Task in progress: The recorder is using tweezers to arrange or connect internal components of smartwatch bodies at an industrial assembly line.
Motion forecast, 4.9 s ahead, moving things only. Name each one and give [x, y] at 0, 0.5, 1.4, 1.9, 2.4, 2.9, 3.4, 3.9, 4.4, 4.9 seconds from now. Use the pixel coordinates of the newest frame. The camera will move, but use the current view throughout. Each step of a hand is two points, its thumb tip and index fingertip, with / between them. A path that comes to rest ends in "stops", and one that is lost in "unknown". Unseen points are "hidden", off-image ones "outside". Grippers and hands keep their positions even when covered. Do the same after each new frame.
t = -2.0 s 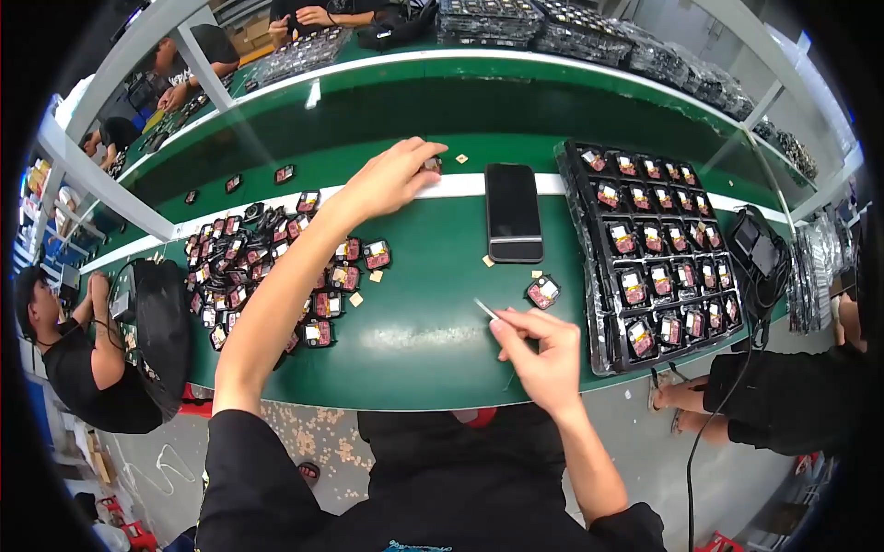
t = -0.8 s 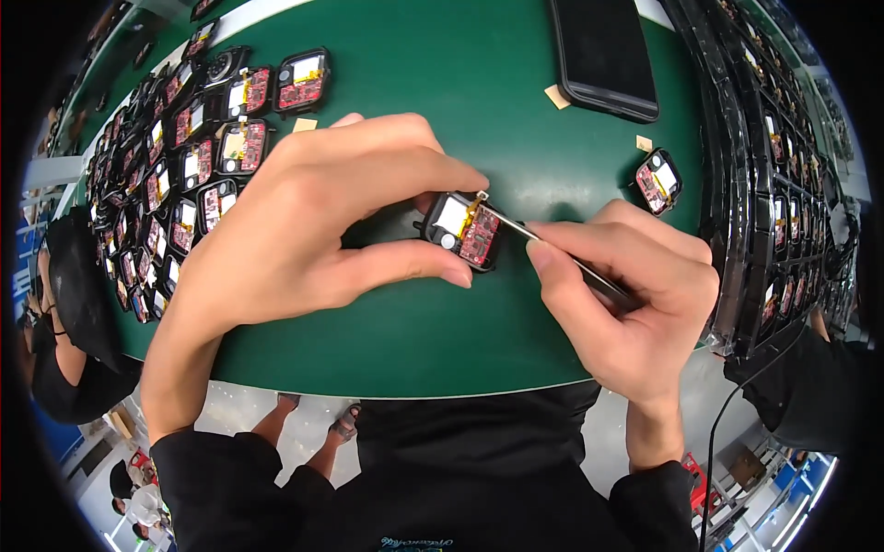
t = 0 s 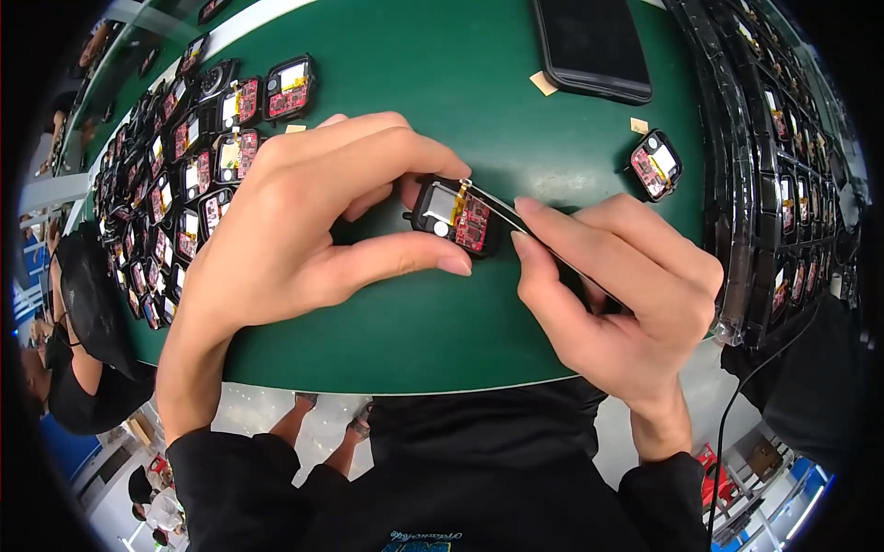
metal tweezers: [536, 237] [544, 248] [544, 254] [540, 205] [531, 144] hidden hidden hidden [559, 313] [556, 269]
open smartwatch body: [454, 215] [447, 232] [446, 240] [397, 199] [361, 170] [338, 135] [431, 176] [435, 177] [615, 202] [615, 202]
open smartwatch body: [174, 32] [174, 32] [174, 32] [174, 32] [174, 32] [174, 32] [174, 32] [174, 32] [174, 32] outside
left hand: [436, 274]/[444, 172] [428, 300]/[447, 185] [434, 303]/[450, 200] [422, 279]/[431, 177] [343, 193]/[346, 131] [327, 138]/[333, 92] [409, 155]/[401, 113] [420, 212]/[423, 147] [543, 183]/[580, 131] outside
right hand: [537, 238]/[528, 202] [540, 251]/[528, 221] [535, 252]/[523, 227] [531, 229]/[528, 210] [531, 178]/[515, 179] [476, 99]/[469, 118] [508, 130]/[504, 142] [573, 213]/[574, 195] [540, 312]/[540, 287] [536, 274]/[537, 246]

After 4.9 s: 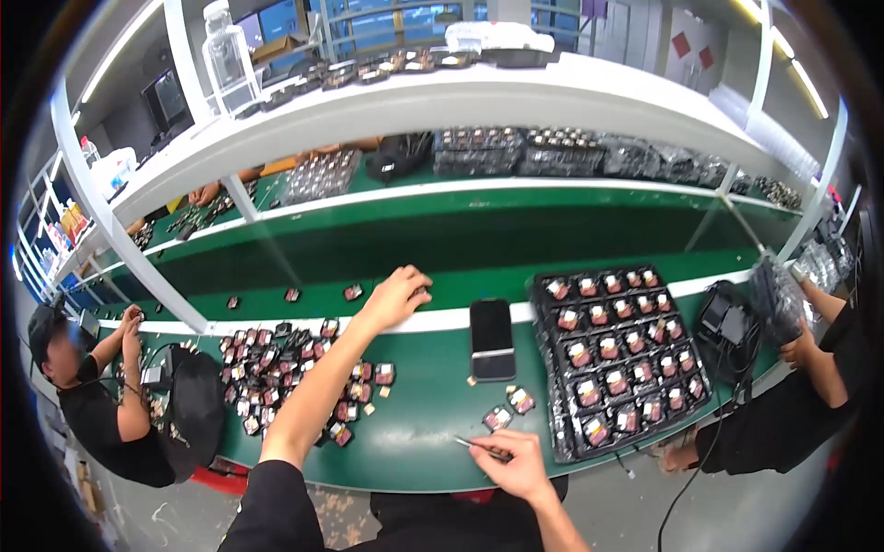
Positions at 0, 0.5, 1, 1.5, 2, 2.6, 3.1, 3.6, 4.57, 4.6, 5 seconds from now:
metal tweezers: [483, 447] [477, 443] [476, 437] [477, 438] [484, 427] [499, 427] [487, 434] stops
open smartwatch body: [418, 288] [375, 346] [379, 355] stops
open smartwatch body: [352, 293] [352, 293] [370, 294] [460, 407] [460, 407] [448, 405] [446, 423] stops
left hand: [428, 300]/[428, 285] [387, 354]/[386, 339] [371, 298]/[373, 287] [456, 414]/[459, 398] [447, 414]/[458, 391] [443, 431]/[453, 389] [445, 442]/[456, 413] [442, 446]/[454, 415] [443, 445]/[453, 414] [443, 445]/[453, 413] [436, 451]/[451, 417]
right hand: [474, 449]/[474, 438] [472, 441]/[473, 432] [469, 436]/[473, 429] [471, 440]/[470, 428] [480, 428]/[479, 419] [498, 432]/[497, 420] [490, 440]/[489, 428] [488, 437]/[484, 429] [486, 436]/[478, 421] stops

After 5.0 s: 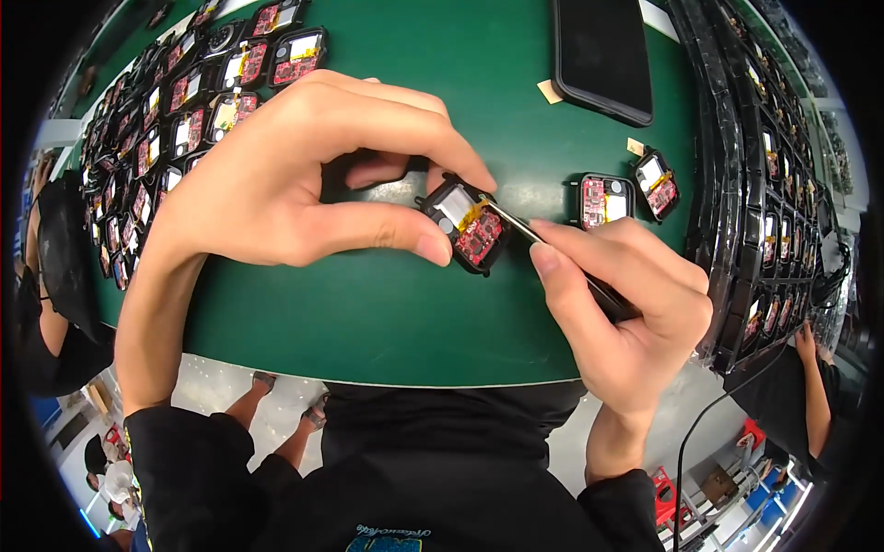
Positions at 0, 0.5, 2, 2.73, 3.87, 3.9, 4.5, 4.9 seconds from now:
metal tweezers: [555, 254] [551, 260] [515, 316] [560, 318] [552, 261] [551, 261] [548, 266] [557, 265]
open smartwatch body: [464, 224] [466, 227] [670, 241] stops
open smartwatch body: outside outside outside [477, 173] [466, 234] [465, 235] [470, 232] [465, 225]
left hand: [425, 288]/[474, 185] [430, 276]/[470, 191] outside [437, 204]/[525, 138] [426, 284]/[481, 190] [425, 285]/[480, 190] [425, 281]/[475, 187] [427, 283]/[469, 185]
right hand: [543, 251]/[544, 224] [542, 262]/[539, 232] [497, 324]/[488, 299] [535, 315]/[539, 289] [542, 261]/[539, 236] [544, 261]/[539, 233] [540, 265]/[535, 240] [553, 271]/[553, 236]

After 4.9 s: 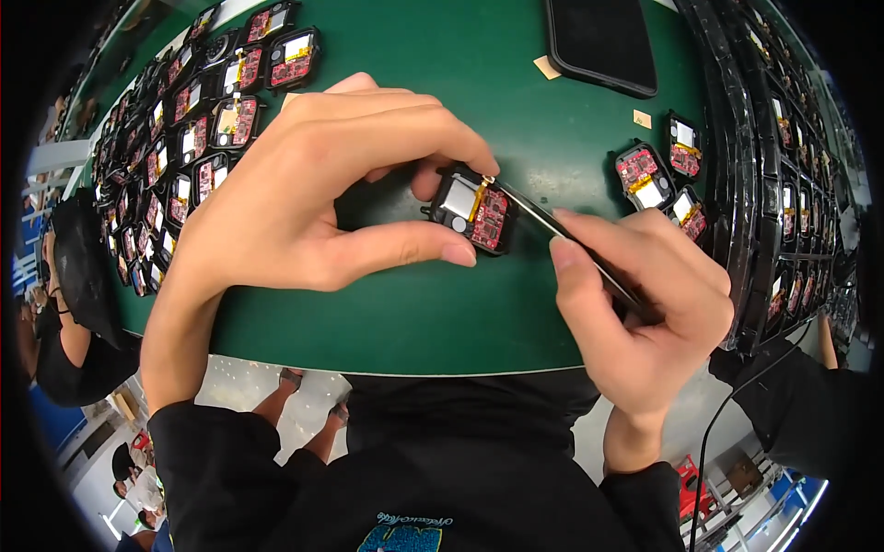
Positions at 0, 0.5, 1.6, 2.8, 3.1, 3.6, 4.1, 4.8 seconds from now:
metal tweezers: [569, 246] [553, 236] [552, 256] [569, 261] [581, 261] [584, 287] [581, 280] [577, 263]
open smartwatch body: [472, 210] [466, 213] [454, 230] [456, 227] [470, 231] [591, 146] [583, 144] [583, 144]
open smartwatch body: outside outside outside outside outside outside outside [450, 131]
left hand: [438, 271]/[473, 169] [434, 276]/[463, 170] [434, 303]/[463, 193] [423, 275]/[466, 186] [441, 272]/[483, 196] [520, 118]/[591, 57] outside [428, 185]/[451, 102]
right hand: [566, 253]/[562, 215] [551, 241]/[547, 205] [546, 260]/[534, 227] [559, 263]/[554, 237] [566, 255]/[568, 227] [557, 283]/[564, 253] [551, 274]/[551, 245] [563, 264]/[566, 231]

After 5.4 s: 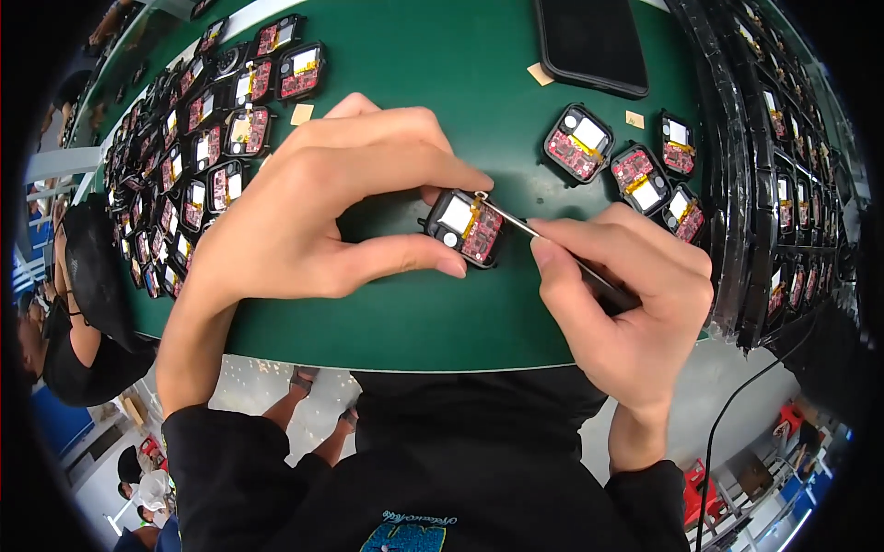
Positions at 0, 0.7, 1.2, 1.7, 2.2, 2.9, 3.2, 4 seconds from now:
metal tweezers: [552, 246] [541, 245] [549, 256] [550, 263] [545, 256] [558, 259] [567, 262] [562, 242]
open smartwatch body: [466, 226] [462, 225] [452, 236] [452, 243] [449, 237] [447, 231] [460, 233] [530, 194]
open smartwatch body: [161, 18] [161, 18] [161, 18] [161, 18] [161, 18] [161, 18] [161, 18] outside
left hand: [436, 281]/[470, 186] [434, 280]/[454, 180] [425, 303]/[451, 191] [431, 307]/[449, 205] [429, 301]/[442, 200] [420, 283]/[454, 191] [438, 278]/[472, 201] outside
right hand: [551, 250]/[541, 225] [548, 250]/[535, 215] [550, 262]/[532, 231] [549, 265]/[529, 233] [544, 260]/[528, 234] [552, 265]/[549, 241] [554, 264]/[556, 234] [552, 242]/[552, 222]

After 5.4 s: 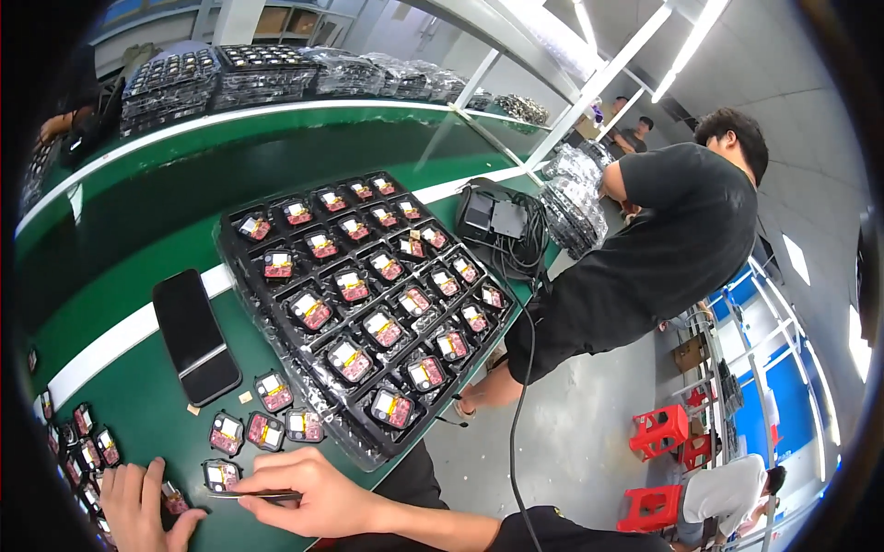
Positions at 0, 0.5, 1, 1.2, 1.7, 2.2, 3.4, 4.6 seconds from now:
metal tweezers: [257, 494] [269, 489] [258, 504] [258, 502] [250, 505] [256, 505] [262, 510] [253, 514]
open smartwatch body: [174, 498] [182, 509] [208, 522] [210, 522] [210, 519] [213, 524] stops
left hand: [188, 508]/[160, 466] [212, 533]/[185, 485] outside/[205, 500] outside/[205, 500] outside/[199, 498] outside/[198, 500] outside/[203, 511] outside/[202, 508]
right hand: [249, 500]/[233, 485] [267, 491]/[250, 476] [259, 503]/[243, 497] [263, 505]/[243, 497] [261, 503]/[233, 495] [264, 505]/[242, 497] [267, 508]/[244, 501] [267, 511]/[244, 508]

